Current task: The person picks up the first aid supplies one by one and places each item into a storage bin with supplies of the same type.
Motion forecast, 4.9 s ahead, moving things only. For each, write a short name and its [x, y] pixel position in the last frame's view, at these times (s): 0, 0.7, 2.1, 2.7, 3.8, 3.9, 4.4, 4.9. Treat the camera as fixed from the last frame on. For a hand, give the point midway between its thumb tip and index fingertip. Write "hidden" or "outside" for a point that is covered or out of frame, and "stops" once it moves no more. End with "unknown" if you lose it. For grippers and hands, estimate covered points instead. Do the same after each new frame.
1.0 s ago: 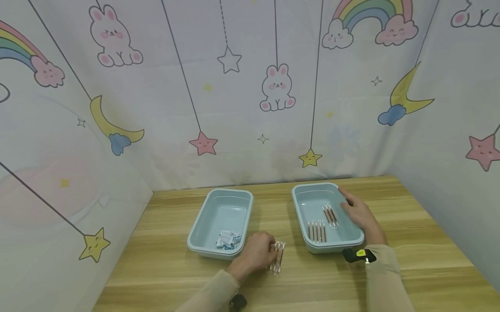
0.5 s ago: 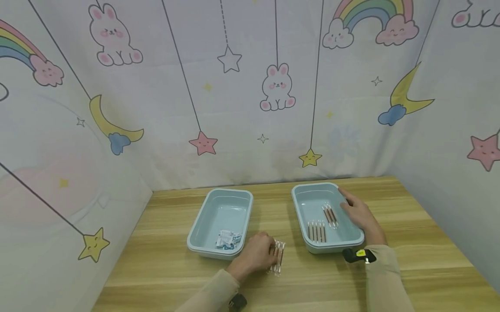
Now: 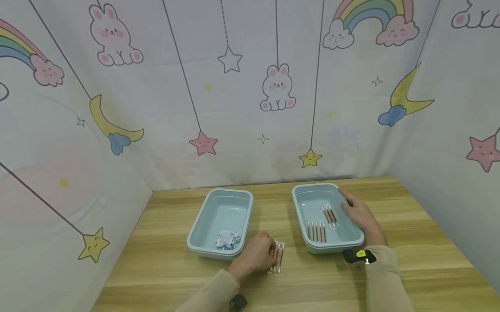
clear packet of brown iodine swabs: [277, 257] [276, 256] [282, 250] [282, 244] [285, 235] [285, 235] [285, 233] [287, 231]
left hand: [270, 255] [270, 251] [273, 246] [272, 240] [275, 231] [276, 230] [276, 228] [278, 227]

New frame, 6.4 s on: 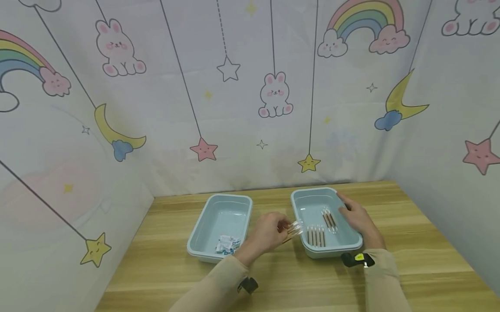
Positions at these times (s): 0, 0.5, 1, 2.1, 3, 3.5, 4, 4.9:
left hand: [283, 227] [285, 225] [288, 223] [291, 224] [291, 221] stops

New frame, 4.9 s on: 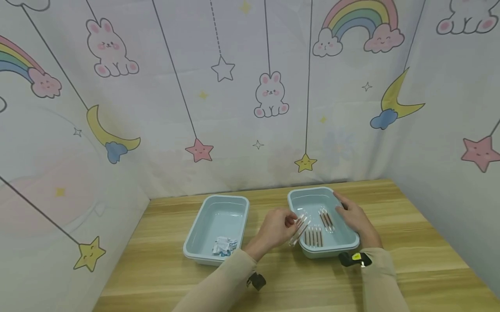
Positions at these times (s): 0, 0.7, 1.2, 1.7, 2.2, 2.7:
clear packet of brown iodine swabs: [298, 229] [301, 229] [304, 234] [305, 236] [315, 236] [315, 236]

